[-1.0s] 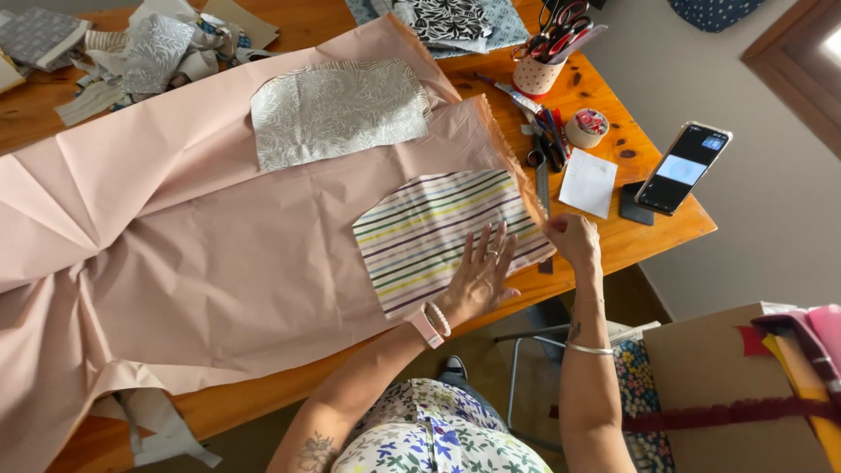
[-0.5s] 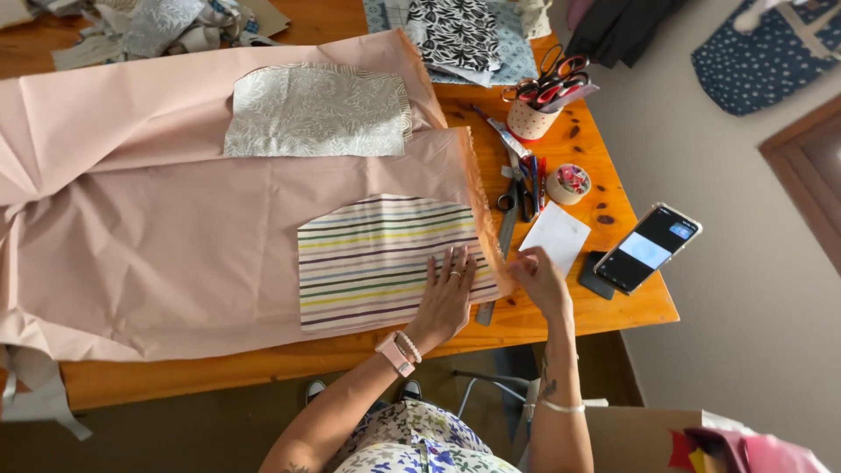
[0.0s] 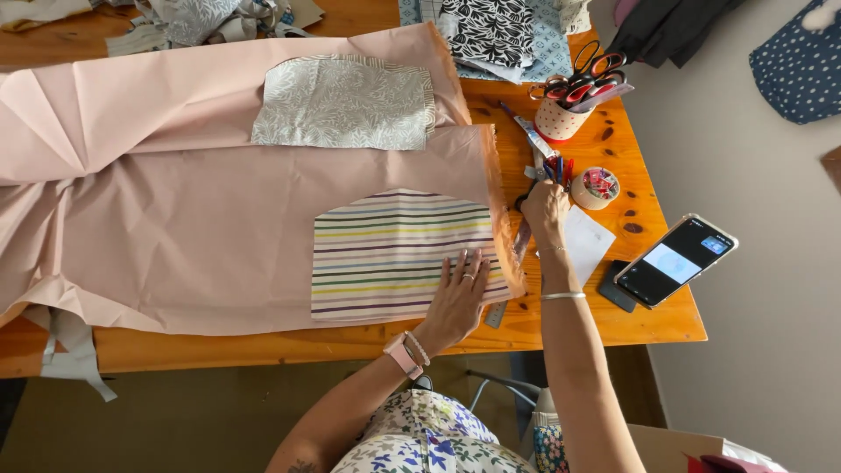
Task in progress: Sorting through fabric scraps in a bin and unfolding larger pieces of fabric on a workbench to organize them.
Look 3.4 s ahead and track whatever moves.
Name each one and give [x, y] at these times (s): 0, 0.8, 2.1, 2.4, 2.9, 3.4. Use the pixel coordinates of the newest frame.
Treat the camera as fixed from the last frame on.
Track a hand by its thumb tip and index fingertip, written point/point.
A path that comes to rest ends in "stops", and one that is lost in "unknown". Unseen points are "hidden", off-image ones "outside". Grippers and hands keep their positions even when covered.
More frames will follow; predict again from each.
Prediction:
black-handled fabric scissors: [537, 177] [544, 240] [561, 298] [505, 241] stops
left hand: [484, 297]/[491, 262] [487, 301]/[493, 266] [405, 243]/[381, 200] [345, 229]/[317, 210] [338, 236]/[320, 239] [419, 252]/[402, 212]
right hand: [533, 203]/[547, 195] [536, 269]/[540, 257] [540, 333]/[550, 314] [493, 268]/[516, 250] stops

